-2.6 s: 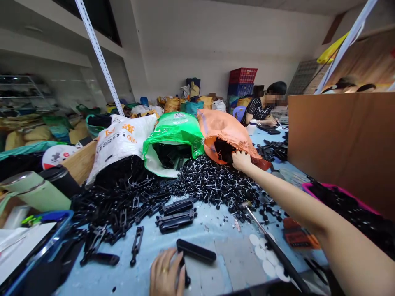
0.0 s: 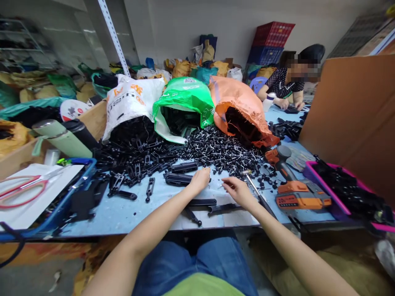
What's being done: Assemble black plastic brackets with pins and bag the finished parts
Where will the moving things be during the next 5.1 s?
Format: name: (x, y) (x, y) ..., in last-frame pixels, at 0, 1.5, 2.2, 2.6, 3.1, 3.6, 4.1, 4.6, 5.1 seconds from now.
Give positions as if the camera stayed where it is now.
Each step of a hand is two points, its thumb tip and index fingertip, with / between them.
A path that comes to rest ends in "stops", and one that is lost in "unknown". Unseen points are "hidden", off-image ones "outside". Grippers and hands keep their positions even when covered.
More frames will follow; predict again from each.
black rounded plastic bracket bar: (201, 202) (198, 203) (201, 214) (188, 181) stops
black plastic channel piece: (225, 209) (216, 209) hidden hidden hidden hidden hidden hidden hidden
black rounded plastic bracket bar: hidden hidden hidden hidden hidden (182, 123) (206, 194) (203, 203) (198, 198)
left hand: (199, 175)/(203, 174) (204, 220)/(203, 198) (193, 234)/(193, 200) (191, 187)/(187, 168) (168, 174)/(166, 161) (138, 144)/(140, 141) (178, 200)/(183, 192) (185, 201)/(187, 191) (181, 195)/(182, 182)
right hand: (216, 185)/(213, 183) (210, 213)/(208, 200) (192, 191)/(189, 186) (199, 154)/(199, 147) (172, 131)/(176, 131) (178, 125)/(178, 128) (206, 195)/(207, 180) (195, 195)/(191, 185) (192, 203)/(189, 187)

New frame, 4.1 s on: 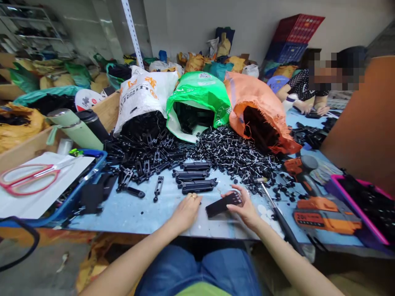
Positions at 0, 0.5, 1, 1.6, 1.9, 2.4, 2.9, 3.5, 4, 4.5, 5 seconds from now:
black rounded plastic bracket bar: (223, 205) (219, 214) (217, 210) (211, 210) (209, 216) (207, 218) (207, 217) (203, 216) (200, 217) (207, 215) (218, 216)
black plastic ball-end arm: hidden (205, 212) (206, 207) (202, 207) (200, 228) (199, 231) hidden hidden hidden hidden (211, 232)
black plastic channel piece: hidden hidden hidden hidden hidden hidden (245, 217) (233, 228) (229, 225) (235, 225) (247, 228)
left hand: (190, 207)/(196, 199) (201, 213)/(203, 200) (198, 207)/(200, 192) (194, 205)/(195, 194) (186, 211)/(182, 202) (187, 219)/(180, 208) (208, 224)/(213, 213) (218, 227)/(214, 211) (219, 234)/(212, 211) (227, 229)/(221, 211) (228, 181)/(229, 180)
right hand: (223, 206)/(224, 189) (211, 206)/(206, 192) (209, 217)/(206, 197) (205, 217)/(201, 198) (233, 165)/(231, 158) (259, 143)/(256, 139) (241, 219)/(236, 215) (229, 234)/(230, 226) (232, 227)/(232, 222) (235, 231)/(237, 224) (235, 190)/(236, 187)

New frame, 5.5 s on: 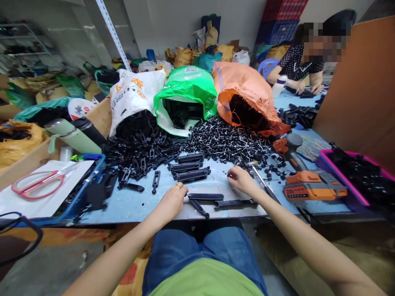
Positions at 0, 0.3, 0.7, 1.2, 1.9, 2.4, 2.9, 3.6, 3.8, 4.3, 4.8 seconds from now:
black rounded plastic bracket bar: (206, 197) (207, 196) (206, 196) (207, 197) (207, 195) (221, 245) (192, 199) (185, 187) (182, 180) (181, 179) (178, 178)
black plastic channel piece: (235, 204) (235, 204) (235, 204) (229, 204) (227, 200) hidden hidden hidden hidden hidden hidden
left hand: (173, 193)/(180, 194) (182, 193)/(186, 194) (180, 198)/(187, 191) (198, 206)/(198, 192) (210, 206)/(204, 193) (180, 241)/(202, 227) (195, 208)/(185, 187) (187, 194)/(180, 171) (181, 185)/(176, 165) (175, 173)/(171, 162) (148, 157)/(148, 154)
right hand: (223, 177)/(221, 175) (217, 188)/(218, 187) (216, 193)/(217, 196) (217, 205)/(210, 193) (219, 207)/(220, 196) (208, 214)/(195, 200) (176, 159)/(177, 152) (173, 157)/(175, 154) (171, 154)/(174, 152) (168, 153)/(172, 151) (164, 130)/(166, 128)

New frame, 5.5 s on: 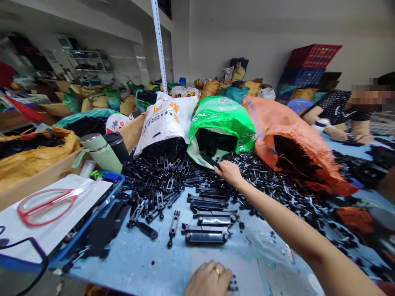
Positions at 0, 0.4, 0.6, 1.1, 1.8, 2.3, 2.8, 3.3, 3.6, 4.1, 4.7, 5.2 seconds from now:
black rounded plastic bracket bar: (210, 161) (271, 294) outside outside outside outside outside outside outside outside outside outside
black plastic ball-end arm: (231, 283) (229, 282) (231, 271) outside outside outside outside outside outside outside stops
black plastic channel piece: hidden hidden hidden hidden hidden hidden hidden (336, 185) (372, 270) outside outside outside
left hand: (221, 290)/(222, 281) (213, 277)/(216, 268) (214, 266)/(216, 256) outside/(245, 278) outside/(253, 280) (230, 286)/(221, 262) outside/(215, 271) outside/(213, 274) outside/(253, 283) outside outside outside
right hand: (209, 168)/(212, 167) outside (282, 292)/(280, 270) (265, 292)/(244, 259) outside/(257, 277) (258, 263)/(248, 239) (288, 176)/(297, 173) (322, 186)/(323, 175) (369, 271)/(366, 245) outside outside outside

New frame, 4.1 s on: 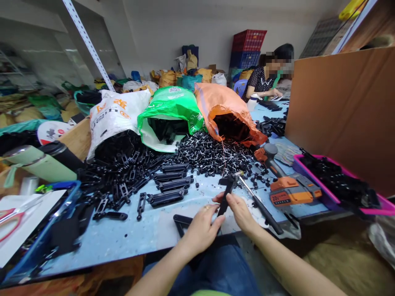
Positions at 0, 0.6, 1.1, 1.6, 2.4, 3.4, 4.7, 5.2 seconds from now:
black rounded plastic bracket bar: (188, 222) (184, 223) (182, 225) (196, 213) (196, 213) (194, 213) (180, 223) (173, 208)
black plastic channel piece: (225, 197) (212, 228) (205, 227) (220, 218) (220, 218) (220, 218) hidden hidden
left hand: (215, 220)/(215, 206) (204, 235)/(196, 216) (198, 233)/(193, 216) (197, 197)/(198, 192) (169, 207)/(169, 209) (172, 215)/(174, 208) (171, 246)/(170, 217) (168, 189)/(156, 179)
right hand: (221, 193)/(211, 194) (206, 233)/(211, 226) (201, 230)/(205, 225) (212, 208)/(215, 206) (212, 185)/(213, 182) (203, 205)/(204, 209) (189, 198)/(192, 188) (259, 174)/(265, 168)

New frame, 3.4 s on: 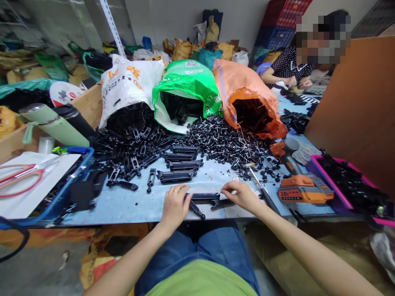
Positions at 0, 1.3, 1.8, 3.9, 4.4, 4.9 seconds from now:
black rounded plastic bracket bar: (204, 197) (192, 204) (183, 188) (178, 196) stops
orange and grey cordless drill: (293, 169) (293, 169) (293, 169) hidden (198, 135) hidden
left hand: (185, 195)/(186, 189) (187, 223)/(186, 196) (182, 170)/(169, 159) (191, 169)/(180, 155) stops
right hand: (217, 191)/(217, 194) (206, 182)/(208, 172) (282, 170)/(288, 165) unknown

